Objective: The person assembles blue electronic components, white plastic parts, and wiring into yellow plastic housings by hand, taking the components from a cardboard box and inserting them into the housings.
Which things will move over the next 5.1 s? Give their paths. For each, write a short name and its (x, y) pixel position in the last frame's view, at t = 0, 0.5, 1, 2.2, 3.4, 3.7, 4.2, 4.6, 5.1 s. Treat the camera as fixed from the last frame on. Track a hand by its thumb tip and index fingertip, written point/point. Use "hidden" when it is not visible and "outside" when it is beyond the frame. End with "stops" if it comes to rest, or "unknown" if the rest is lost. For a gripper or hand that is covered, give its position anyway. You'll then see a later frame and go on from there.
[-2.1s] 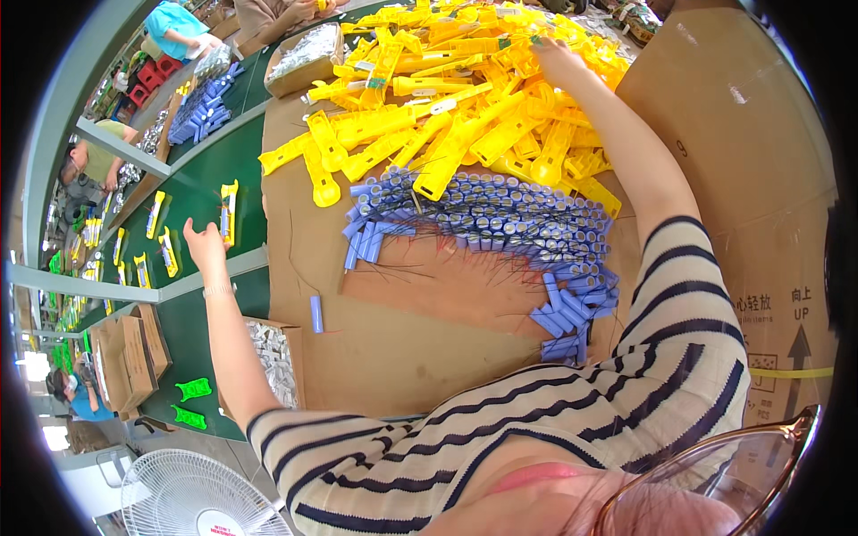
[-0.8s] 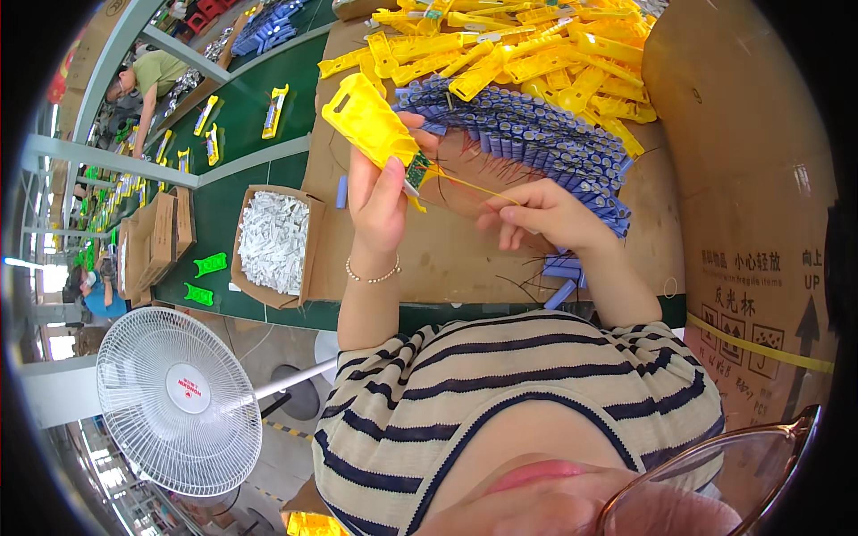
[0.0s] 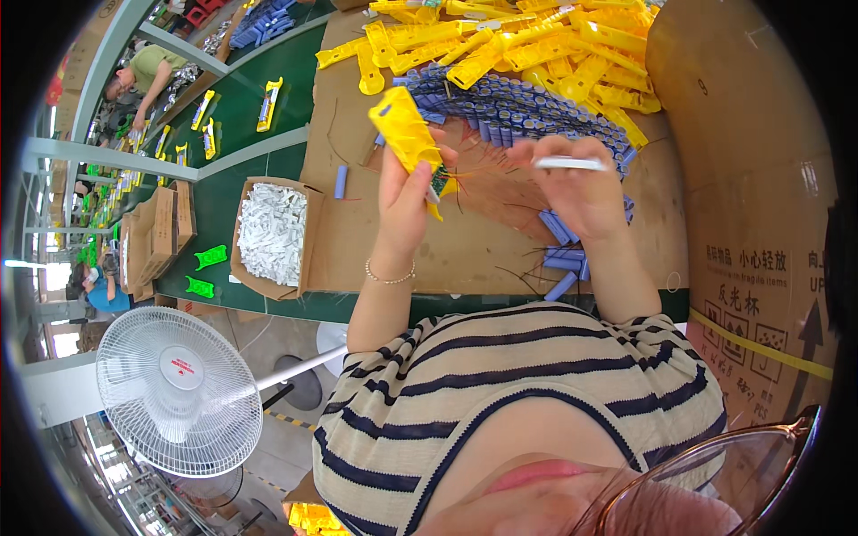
yellow plastic housing: (410, 143) (469, 166) (484, 181) (487, 210) (396, 199) (371, 225) (389, 218) (433, 188) (438, 191)
white wired light module: (570, 163) (503, 170) (505, 160) (483, 177) hidden hidden hidden hidden hidden
blue battery with wires: hidden hidden hidden hidden hidden (402, 126) (411, 131) (448, 197) (446, 191)
left hand: (425, 163)/(424, 126) (472, 197)/(470, 146) (483, 207)/(489, 162) (482, 197)/(474, 146) (411, 215)/(400, 191) (384, 234)/(372, 210) (409, 232)/(388, 201) (456, 217)/(435, 176) (458, 219)/(442, 179)
right hand: (566, 167)/(564, 129) (511, 169)/(512, 170) (521, 181)/(512, 155) (501, 197)/(484, 156) (424, 239)/(429, 238) (408, 129)/(410, 127) (414, 135)/(413, 121) (450, 198)/(446, 186) (448, 188)/(445, 181)

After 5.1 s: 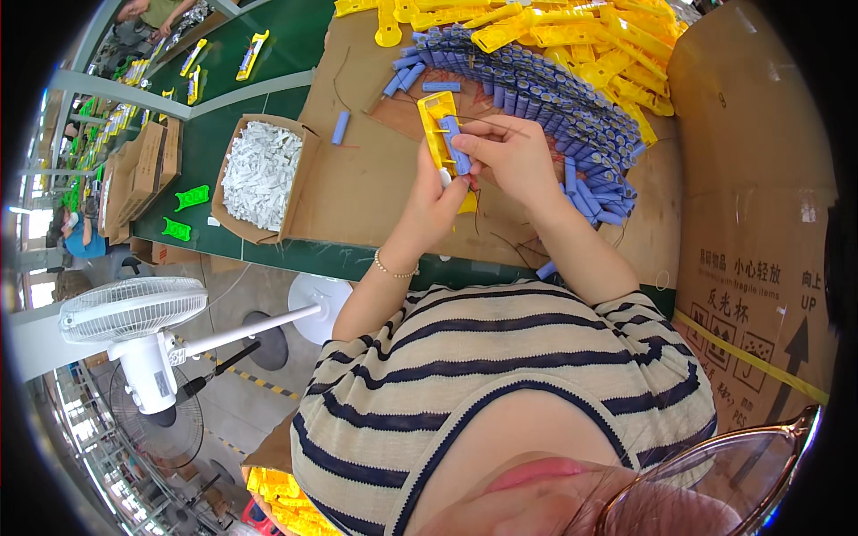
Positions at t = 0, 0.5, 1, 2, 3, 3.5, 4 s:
yellow plastic housing: (445, 145) (438, 144) (421, 134) (443, 140) (458, 148) (459, 161) (465, 171)
blue battery with wires: (456, 145) (482, 143) (473, 175) (479, 141) (464, 143) (458, 143) (467, 152)
left hand: (461, 177)/(452, 133) (459, 173)/(442, 127) (438, 162)/(414, 118) (456, 165)/(434, 122) (471, 173)/(454, 126) (459, 151)/(464, 132) (461, 175)/(456, 145)
right hand: (459, 141)/(456, 135) (471, 147)/(466, 128) (458, 177)/(456, 163) (475, 146)/(469, 127) (469, 135)/(474, 114) (454, 136)/(447, 136) (464, 150)/(457, 137)

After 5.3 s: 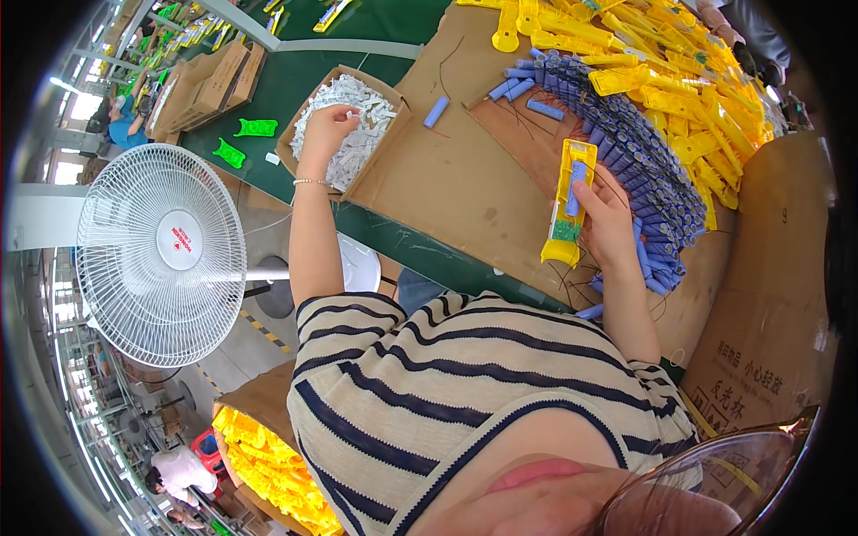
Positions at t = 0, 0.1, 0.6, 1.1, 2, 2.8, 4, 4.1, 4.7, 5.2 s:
yellow plastic housing: (570, 202) (569, 201) (565, 206) (575, 200) (642, 218) (713, 192) (653, 214) (652, 214) (652, 214) (645, 214)
blue battery with wires: (575, 188) (575, 188) (570, 193) (576, 185) (642, 204) (703, 192) (656, 207) (654, 207) (654, 207) (646, 209)
small white plastic part: hidden hidden (353, 113) outside hidden (667, 87) (554, 247) (555, 248) (548, 221) (559, 215)
left hand: (357, 120)/(356, 117) (357, 120)/(357, 112) (359, 120)/(361, 109) outside unknown
right hand: (576, 183)/(573, 163) (574, 184)/(572, 162) (567, 190)/(566, 167) (568, 181)/(567, 161) (621, 195)/(623, 169) (666, 183)/(681, 139) (643, 198)/(646, 174) (640, 201)/(644, 177) (638, 203)/(642, 178) (629, 206)/(635, 180)

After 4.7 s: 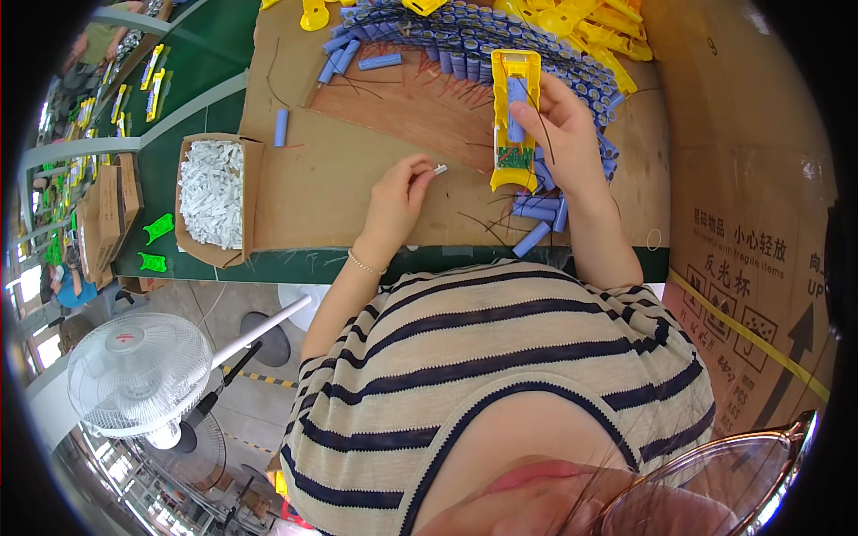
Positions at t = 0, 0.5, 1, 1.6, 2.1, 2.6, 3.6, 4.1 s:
yellow plastic housing: (515, 121) (504, 126) (458, 147) (449, 146) (443, 148) (449, 195) (195, 69) (195, 69)
blue battery with wires: (516, 110) (505, 117) (458, 152) (448, 154) (440, 151) (437, 192) (193, 71) (193, 71)
small white plastic part: (438, 170) (425, 170) (433, 150) (431, 125) (425, 119) hidden hidden hidden
left hand: (429, 177)/(429, 168) (422, 174)/(414, 162) (421, 168)/(417, 157) (413, 136)/(409, 123) (409, 128)/(408, 120) (408, 165)/(416, 144) (214, 94)/(191, 86) (297, 169)/(301, 155)
right hand: (513, 108)/(508, 76) (502, 117)/(500, 83) (455, 170)/(449, 119) (449, 170)/(447, 122) (442, 168)/(441, 119) (446, 207)/(429, 165) outside outside

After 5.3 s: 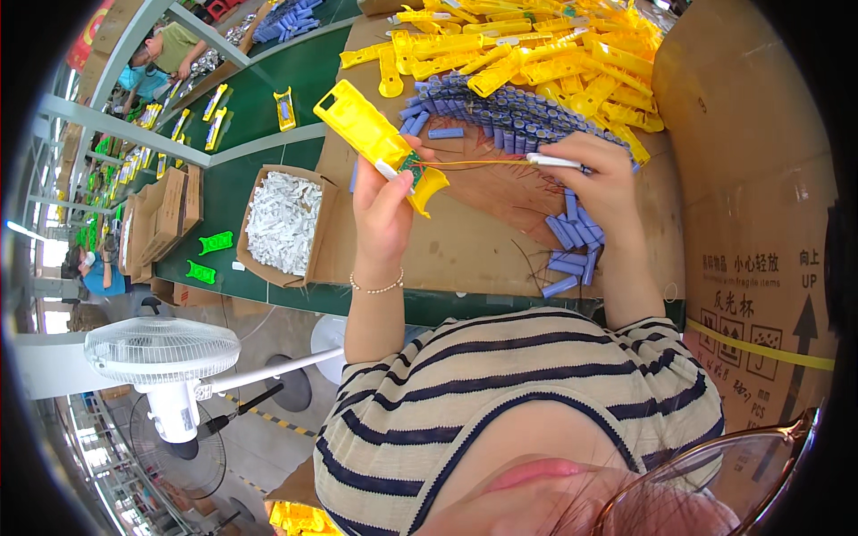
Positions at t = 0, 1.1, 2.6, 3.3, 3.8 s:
yellow plastic housing: (379, 143) (389, 160) (498, 210) (487, 216) (475, 193)
white wired light module: (556, 162) (522, 257) hidden (483, 189) (457, 157)
left hand: (409, 175)/(396, 125) (404, 174)/(377, 135) (483, 219)/(500, 202) (475, 201)/(484, 183) (482, 208)/(476, 174)
right hand: (552, 171)/(544, 154) (517, 256)/(510, 245) (499, 191)/(488, 166) (493, 208)/(485, 164) (492, 194)/(492, 161)

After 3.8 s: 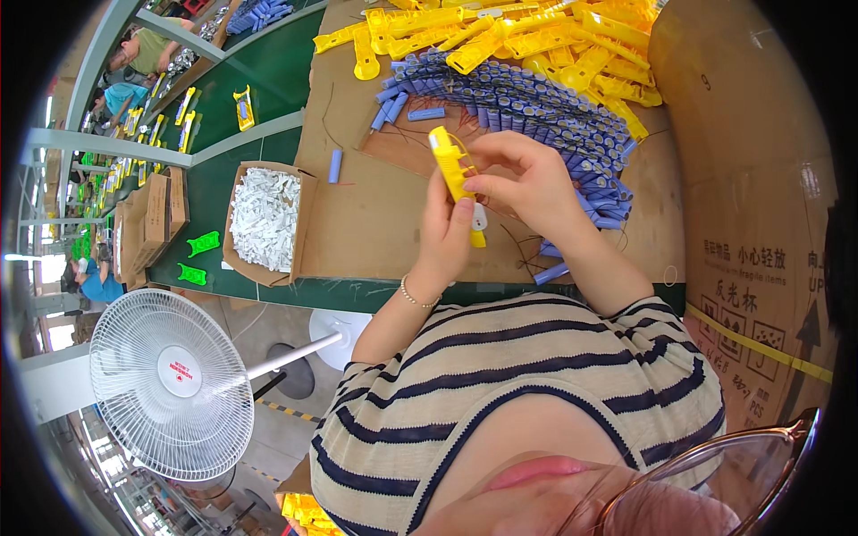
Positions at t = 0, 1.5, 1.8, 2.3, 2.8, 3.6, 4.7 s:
yellow plastic housing: (457, 181) (452, 171) (462, 222) (436, 172) (420, 171) (401, 175) (404, 185)
white wired light module: (436, 142) (446, 159) (455, 186) hidden hidden hidden hidden
blue battery with wires: (426, 114) (426, 114) (426, 114) (426, 114) (426, 114) (426, 114) (424, 180)
left hand: (466, 196)/(458, 159) (450, 193)/(428, 156) (458, 214)/(440, 164) (458, 204)/(439, 163) (428, 200)/(418, 159) (411, 194)/(396, 165) (419, 199)/(405, 179)
right hand: (475, 182)/(473, 145) (447, 179)/(456, 128) (459, 222)/(435, 181) (455, 187)/(460, 136) (455, 200)/(454, 184) (443, 206)/(445, 203) (430, 188)/(411, 172)

